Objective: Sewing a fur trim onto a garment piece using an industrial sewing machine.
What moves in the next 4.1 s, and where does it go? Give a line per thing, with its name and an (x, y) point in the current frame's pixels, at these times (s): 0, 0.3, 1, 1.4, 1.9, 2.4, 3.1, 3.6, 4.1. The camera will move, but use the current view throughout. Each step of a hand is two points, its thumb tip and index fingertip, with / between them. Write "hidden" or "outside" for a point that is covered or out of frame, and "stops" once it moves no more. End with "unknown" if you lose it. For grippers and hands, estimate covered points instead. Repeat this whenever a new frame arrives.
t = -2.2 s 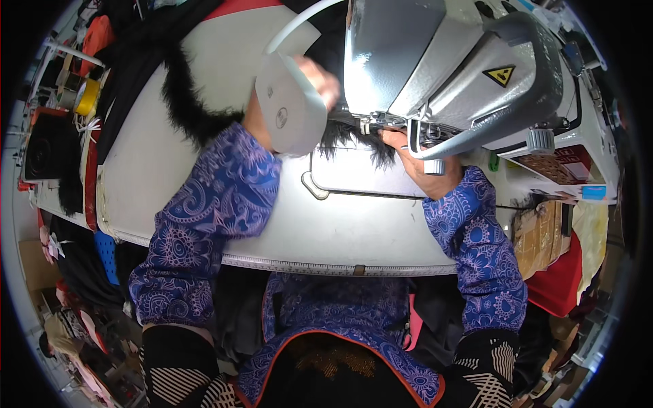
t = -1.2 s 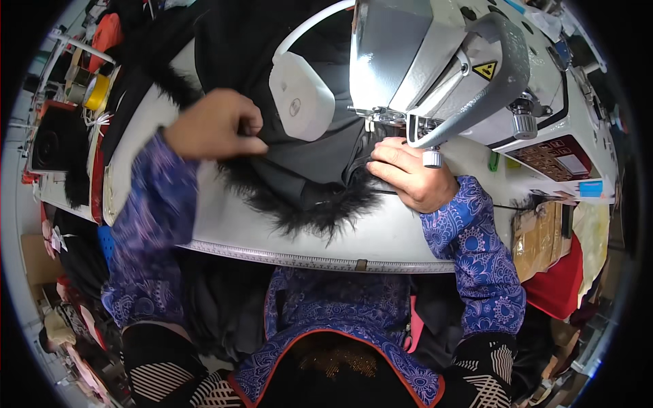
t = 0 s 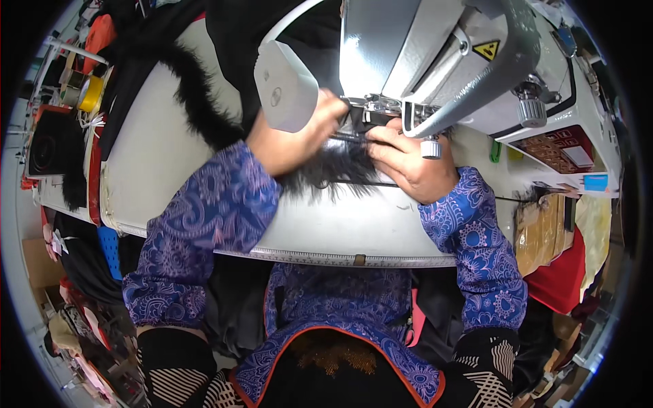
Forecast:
black fur trim strip: (233, 141) (230, 126) (243, 136) (232, 127) (231, 115) (235, 118) (245, 122) (256, 110) (258, 109)
black fabric garment piece: (321, 76) (326, 78) (328, 93) (322, 75) (317, 63) (322, 60) (327, 74) (336, 78) (339, 82)
left hand: (333, 126)/(338, 115) (337, 138)/(337, 121) (340, 154)/(349, 142) (336, 143)/(338, 132) (342, 123)/(347, 116) (341, 123)/(345, 116) (336, 136)/(347, 126) (339, 141)/(347, 130) (344, 144)/(351, 132)
right hand: (380, 162)/(375, 149) (383, 154)/(379, 141) (388, 152)/(387, 142) (388, 150)/(375, 144) (381, 130)/(383, 124) (385, 133)/(383, 127) (402, 142)/(399, 135) (400, 159)/(384, 147) (388, 147)/(391, 137)

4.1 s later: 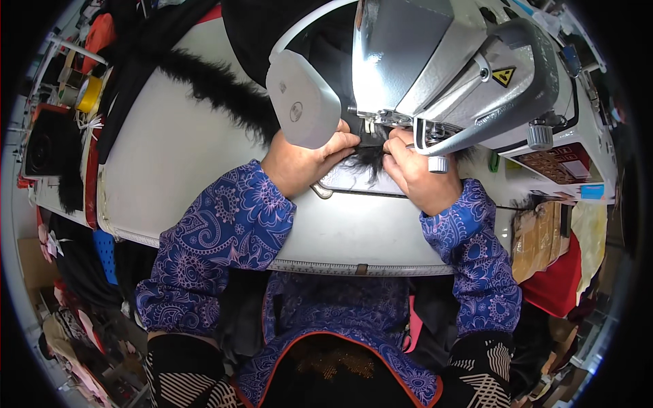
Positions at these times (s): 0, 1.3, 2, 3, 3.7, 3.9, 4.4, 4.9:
black fur trim strip: (260, 116) (256, 107) (246, 87) (251, 100) stops
black fabric garment piece: (342, 90) (337, 70) (331, 84) (335, 84) (338, 94) (342, 86) (340, 67) (341, 68)
left hand: (346, 153)/(353, 140) (352, 126)/(355, 119) (342, 153)/(356, 140) (354, 145)/(357, 140) (347, 161)/(362, 149) (338, 158)/(357, 141) (349, 136)/(355, 123) (353, 128)/(352, 122)
right hand: (390, 156)/(393, 147) (397, 144)/(387, 131) (423, 158)/(413, 146) (398, 161)/(395, 149) (397, 171)/(388, 164) (397, 171)/(386, 162) (395, 148)/(390, 135) (395, 146)/(390, 133)

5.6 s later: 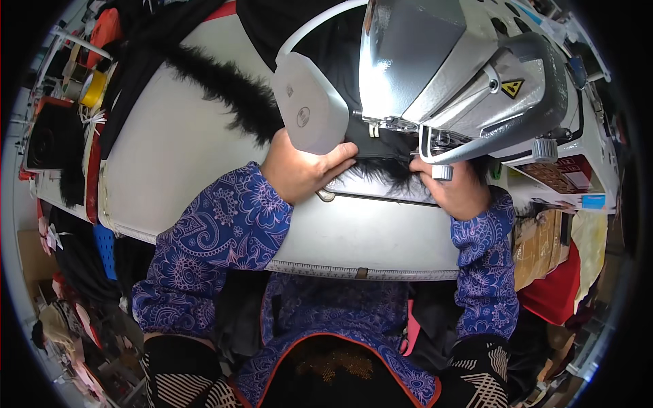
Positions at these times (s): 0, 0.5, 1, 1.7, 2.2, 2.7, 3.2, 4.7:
black fur trim strip: (261, 112) (261, 113) (265, 110) (255, 104) (256, 102) (257, 104) (255, 92) (256, 115)
black fabric garment piece: (349, 92) (351, 84) (355, 81) (344, 74) (345, 74) (345, 75) (348, 91) (348, 94)
left hand: (343, 160)/(352, 147) (347, 157)/(356, 146) (343, 164)/(349, 151) (349, 130)/(354, 121) (352, 132)/(350, 128) (353, 128)/(347, 128) (336, 141)/(342, 124) (343, 157)/(350, 143)
right hand: (420, 173)/(409, 162) (391, 161)/(386, 151) (400, 166)/(398, 153) (397, 153)/(385, 139) (400, 153)/(389, 139) (405, 152)/(392, 135) (417, 161)/(407, 151) (400, 169)/(390, 159)

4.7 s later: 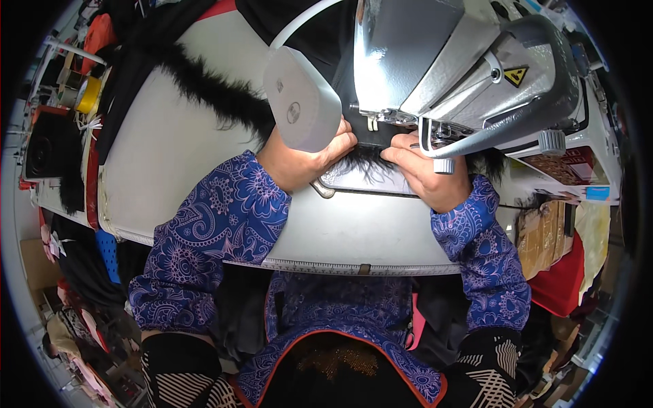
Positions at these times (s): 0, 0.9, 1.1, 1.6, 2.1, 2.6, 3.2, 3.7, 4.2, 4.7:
black fur trim strip: (253, 112) (251, 109) (251, 109) (255, 111) (289, 140) (294, 129) (271, 115) (297, 118) (299, 132) (294, 133)
black fabric garment piece: (345, 87) (343, 71) (344, 70) (349, 90) (383, 143) (405, 142) stops
black-handled tailor's scissors: hidden hidden hidden hidden (417, 334) (417, 334) (400, 317) (411, 332) (395, 271) (341, 211)
left hand: (342, 151)/(349, 137) (347, 124)/(346, 114) (348, 120)/(345, 110) (340, 142)/(346, 132) (237, 79)/(228, 59) (198, 85)/(200, 77) (183, 82)/(183, 75) (249, 109)/(253, 78) (280, 136)/(282, 121) (277, 144)/(279, 132)
right hand: (401, 162)/(390, 152) (395, 138)/(387, 127) (395, 136)/(390, 125) (404, 154)/(393, 143) (406, 188)/(392, 176) (480, 260)/(485, 256) (393, 340)/(405, 331) (401, 348)/(408, 345) (392, 341)/(390, 317) (336, 254)/(342, 262)

